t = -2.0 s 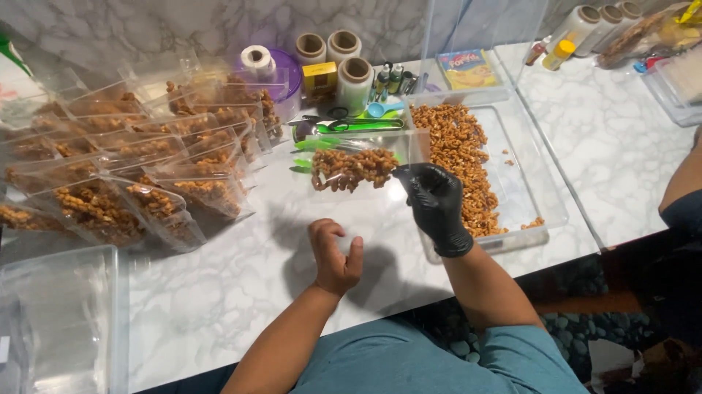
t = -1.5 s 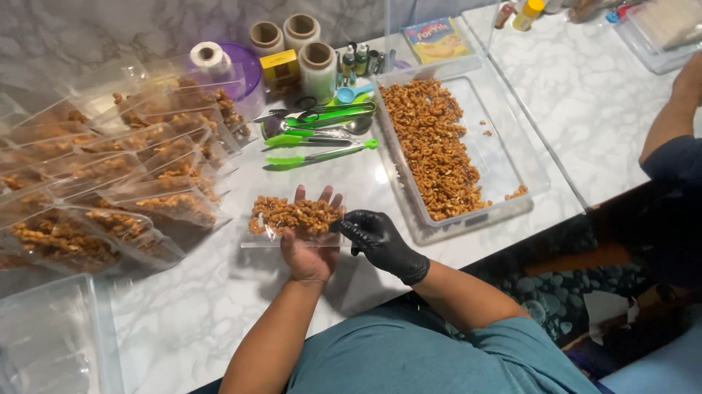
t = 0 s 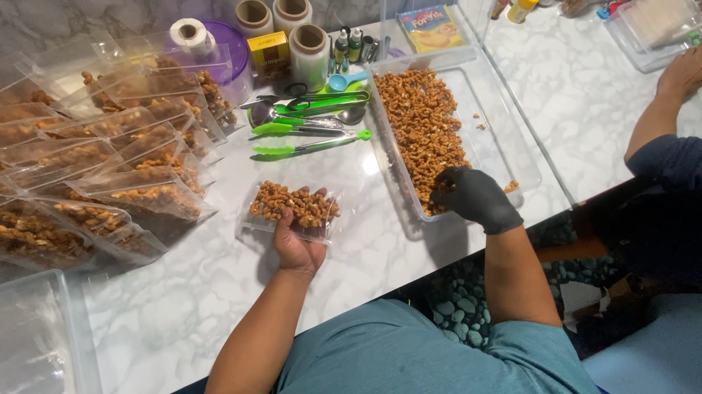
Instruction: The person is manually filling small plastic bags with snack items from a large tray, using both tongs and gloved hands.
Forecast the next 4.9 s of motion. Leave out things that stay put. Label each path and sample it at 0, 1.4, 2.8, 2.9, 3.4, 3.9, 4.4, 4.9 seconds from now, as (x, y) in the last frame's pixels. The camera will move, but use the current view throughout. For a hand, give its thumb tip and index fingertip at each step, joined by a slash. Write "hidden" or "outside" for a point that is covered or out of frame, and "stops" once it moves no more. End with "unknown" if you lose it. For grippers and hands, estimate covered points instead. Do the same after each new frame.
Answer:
clear plastic bag of brown snacks: (292, 209) (283, 211) (289, 210) (290, 209) (322, 205) (329, 247) (342, 277) (362, 306)
pinch of brown snack pieces: (441, 188) (332, 202) hidden hidden hidden hidden hidden hidden
left hand: (288, 210)/(304, 191) (284, 211)/(281, 190) (292, 208)/(296, 192) (295, 210)/(302, 194) (374, 294)/(380, 282) (294, 197)/(306, 186) (302, 214)/(320, 223) (324, 245)/(333, 255)
right hand: (432, 196)/(438, 182) (341, 206)/(339, 191) (343, 237)/(334, 219) (335, 241)/(334, 219) (354, 196)/(356, 205) (354, 229)/(359, 234) (365, 243)/(373, 246) (378, 271)/(365, 261)

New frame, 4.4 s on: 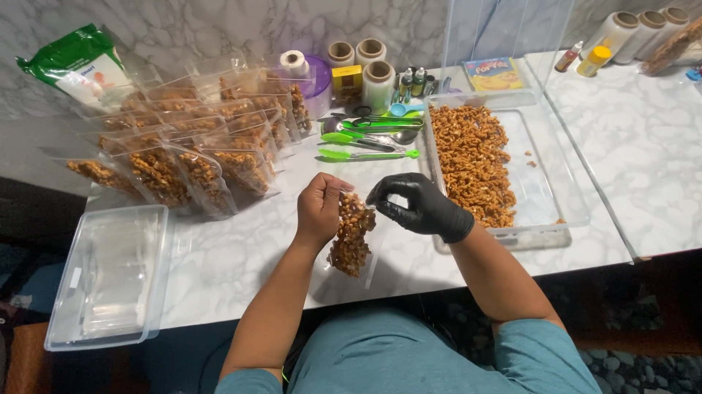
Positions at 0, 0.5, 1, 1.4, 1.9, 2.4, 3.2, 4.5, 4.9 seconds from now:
clear plastic bag of brown snacks: (352, 233) (364, 264) (341, 241) (337, 229) (337, 212) (340, 220) (343, 227) (343, 234) (346, 227)
left hand: (333, 178)/(346, 192) (343, 202)/(350, 218) (313, 191)/(324, 207) (342, 192)/(323, 184) (332, 175)/(313, 169) (334, 187)/(312, 177) (336, 192)/(318, 178) (342, 200)/(326, 179) (334, 196)/(319, 176)
right hand: (373, 201)/(380, 207) (382, 234)/(373, 222) (349, 204)/(346, 198) (346, 190)/(345, 181) (350, 172)/(354, 155) (349, 185)/(351, 164) (350, 191)/(350, 168) (347, 196)/(345, 173) (351, 189)/(350, 166)

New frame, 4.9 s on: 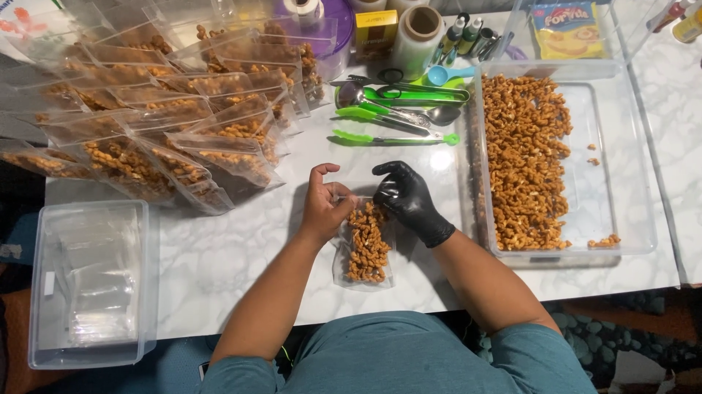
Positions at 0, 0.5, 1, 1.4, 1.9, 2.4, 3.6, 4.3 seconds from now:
clear plastic bag of brown snacks: (366, 241) (368, 240) (367, 239) (365, 249) (361, 250) (357, 228) (359, 199) (373, 176)
left hand: (352, 199)/(335, 172) (348, 198)/(332, 169) (347, 192)/(329, 169) (361, 202)/(344, 173) (364, 206)/(343, 175) (346, 182)/(318, 162) (331, 177)/(332, 192) (317, 178)/(329, 177)
right hand: (375, 195)/(375, 165) (380, 192)/(377, 164) (379, 192)/(377, 164) (369, 203)/(367, 177) (368, 203)/(364, 179) (364, 196)/(366, 190) (371, 189)/(371, 204) (393, 172)/(391, 185)

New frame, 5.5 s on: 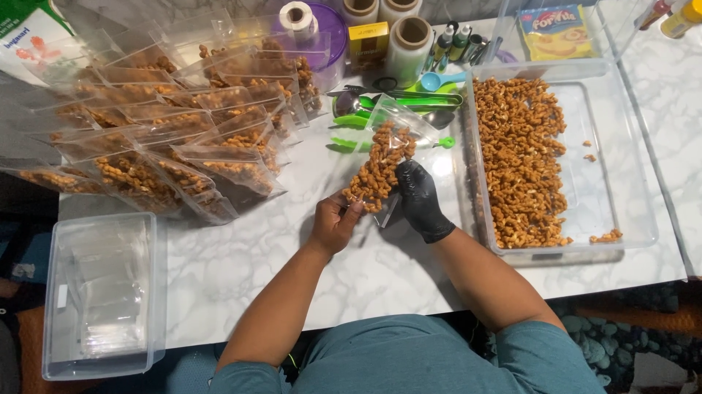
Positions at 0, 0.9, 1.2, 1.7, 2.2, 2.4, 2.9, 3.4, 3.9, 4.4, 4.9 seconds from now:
clear plastic bag of brown snacks: (382, 163) (367, 150) (371, 146) (368, 146) (338, 149) (351, 154) (344, 164) (355, 167) (367, 158) (376, 160) (352, 149)
left hand: (359, 203)/(360, 215) (360, 195)/(364, 199) (358, 193)/(352, 199) (354, 197)/(351, 201) (350, 196)/(346, 193) (356, 203)/(354, 200) (354, 207)/(352, 206) (360, 212)/(360, 213) (347, 199)/(350, 205) (353, 204)/(357, 207) (342, 208)/(345, 210)
right hand: (401, 165)/(398, 176) (378, 179)/(381, 170) (381, 174)/(383, 168) (380, 176)/(380, 165) (357, 213)/(367, 196) (368, 202)/(371, 202) (369, 203)/(371, 195) (370, 218)/(377, 207) (368, 212)/(375, 214) (364, 214)/(378, 209) (376, 195)/(379, 182)

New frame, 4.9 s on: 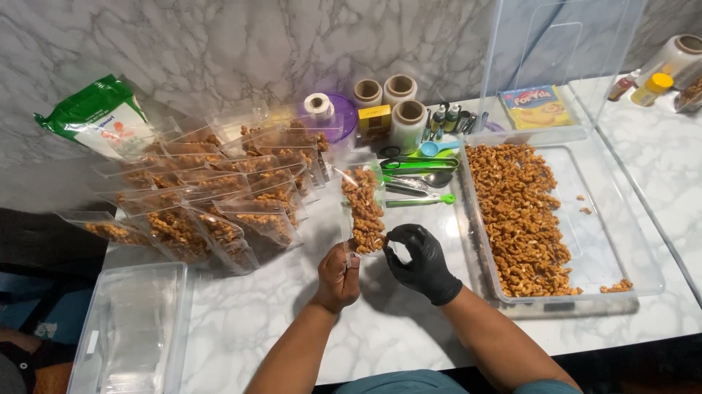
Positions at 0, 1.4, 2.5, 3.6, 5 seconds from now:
clear plastic bag of brown snacks: (363, 206) (375, 204) (365, 231) (358, 228) (319, 175)
left hand: (354, 258)/(357, 260) (350, 235)/(352, 238) (337, 234)/(341, 234) (345, 237)/(337, 220) (343, 250)/(329, 218)
right hand: (386, 246)/(387, 235) (391, 231)/(392, 227) (400, 234)/(408, 229) (386, 237)/(385, 240) (342, 179)/(344, 186)

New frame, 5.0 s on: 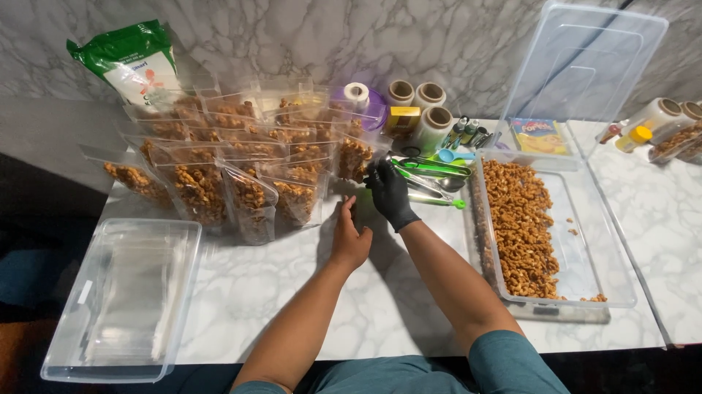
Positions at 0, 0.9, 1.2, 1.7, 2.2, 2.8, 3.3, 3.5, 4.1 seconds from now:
empty clear plastic bag: hidden hidden hidden hidden hidden (140, 280) (124, 252) (200, 210) (393, 257)
left hand: (364, 231)/(353, 199) (365, 231)/(355, 199) (365, 232)/(355, 200) (383, 240)/(379, 216) (358, 273)/(353, 246) (179, 280)/(101, 260) (163, 277)/(61, 238) (226, 271)/(147, 212) (391, 289)/(396, 224)
right hand: (371, 164)/(371, 172) (368, 164)/(366, 162) (369, 159)/(369, 149) (400, 271)/(403, 242) (430, 283)/(421, 272) (426, 281)/(422, 272) (426, 280)/(421, 273) (426, 280)/(424, 272) (417, 238)/(413, 237)

